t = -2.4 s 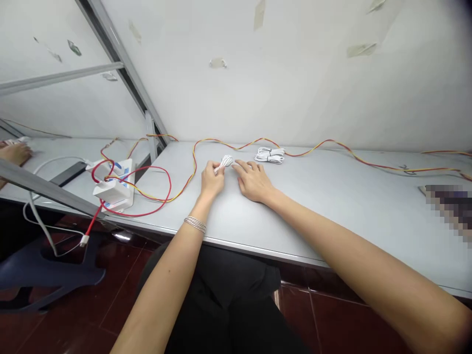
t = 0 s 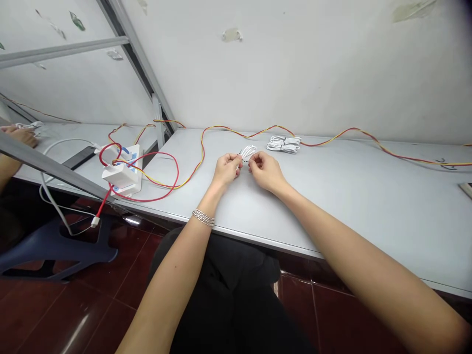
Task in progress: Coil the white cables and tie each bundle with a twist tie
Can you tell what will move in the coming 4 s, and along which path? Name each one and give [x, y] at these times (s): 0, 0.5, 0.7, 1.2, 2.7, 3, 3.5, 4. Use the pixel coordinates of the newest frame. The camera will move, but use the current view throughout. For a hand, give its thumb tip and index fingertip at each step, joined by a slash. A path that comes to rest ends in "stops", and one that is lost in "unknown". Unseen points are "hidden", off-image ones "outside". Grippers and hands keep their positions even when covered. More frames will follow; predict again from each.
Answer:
right hand: [250, 163]/[250, 164] [241, 163]/[245, 166] [246, 159]/[249, 162] [244, 158]/[249, 164] [242, 162]/[248, 165] [242, 163]/[248, 167] [240, 162]/[248, 167] [236, 169]/[242, 166]

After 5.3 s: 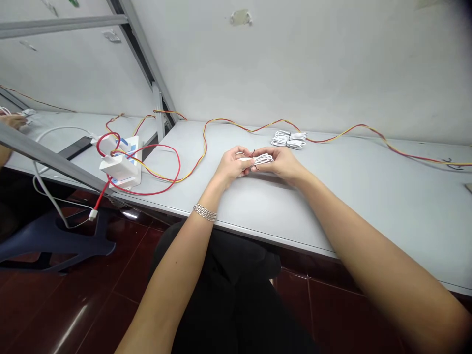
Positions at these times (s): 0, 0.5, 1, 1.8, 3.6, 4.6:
coiled white cable: [259, 159] [259, 160] [257, 162] [255, 163] [250, 165] [248, 167]
left hand: [257, 162]/[249, 156] [256, 165]/[251, 160] [251, 161]/[251, 158] [254, 162]/[256, 164] unknown

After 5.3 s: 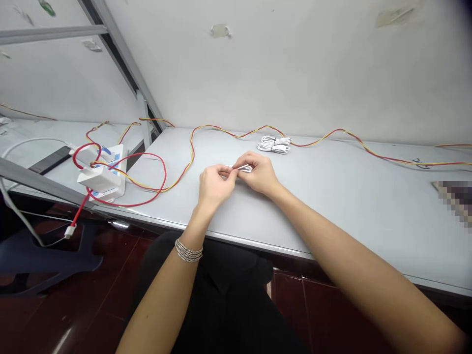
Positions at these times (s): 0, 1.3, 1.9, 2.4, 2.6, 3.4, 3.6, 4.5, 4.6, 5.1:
coiled white cable: [240, 169] [238, 165] [237, 165] [237, 168] [236, 169] [227, 163] [227, 164] [229, 161] [231, 162] [233, 168]
black twist tie: hidden hidden hidden [235, 166] [235, 168] [226, 161] [226, 161] [226, 164] hidden hidden
left hand: [236, 171]/[234, 174] [234, 164]/[234, 168] [230, 168]/[231, 168] [230, 165]/[233, 165] [232, 167]/[234, 167] [223, 160]/[223, 163] [224, 160]/[223, 163] [226, 163]/[224, 166] [228, 165]/[226, 168] [231, 164]/[228, 169]
right hand: [236, 171]/[233, 170] [235, 167]/[234, 167] [235, 169]/[231, 167] [230, 160]/[237, 155] [230, 156]/[236, 153] [236, 166]/[232, 145] [232, 169]/[230, 142] [231, 152]/[228, 175] [233, 149]/[228, 171] [233, 156]/[227, 161]

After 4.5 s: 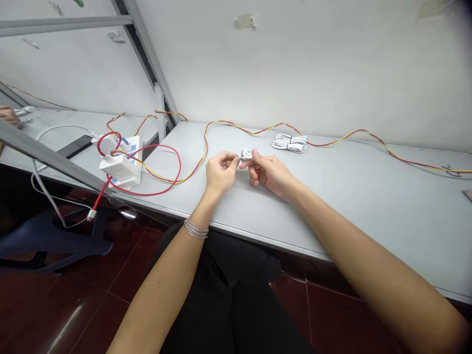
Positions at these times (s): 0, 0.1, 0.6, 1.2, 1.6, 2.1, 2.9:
right hand: [250, 147]/[244, 170] [253, 144]/[243, 167] [252, 150]/[242, 156] [250, 150]/[244, 168] [252, 146]/[243, 163] [239, 163]/[239, 165] [239, 163]/[242, 173]

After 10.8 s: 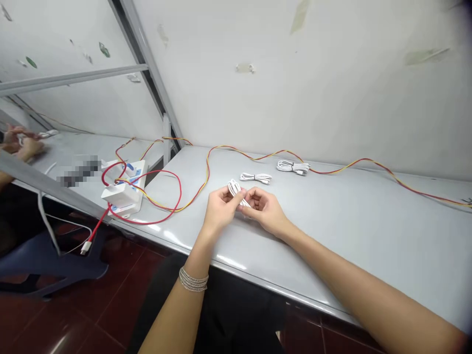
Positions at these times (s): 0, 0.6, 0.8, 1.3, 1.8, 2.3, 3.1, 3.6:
tied white cable bundle: [238, 193] [255, 193] [254, 195] [290, 175] [289, 179] [288, 180] [289, 180] [282, 180]
left hand: [250, 189]/[245, 194] [265, 193]/[260, 195] [265, 195]/[259, 196] [300, 179]/[289, 180] [294, 182]/[282, 185] [290, 187]/[281, 188] [295, 181]/[279, 186] [294, 179]/[276, 185]
right hand: [235, 207]/[248, 203] [250, 207]/[258, 205] [248, 209]/[258, 205] [276, 188]/[293, 191] [271, 198]/[286, 195] [269, 201]/[283, 198] [273, 196]/[287, 195] [273, 194]/[286, 196]

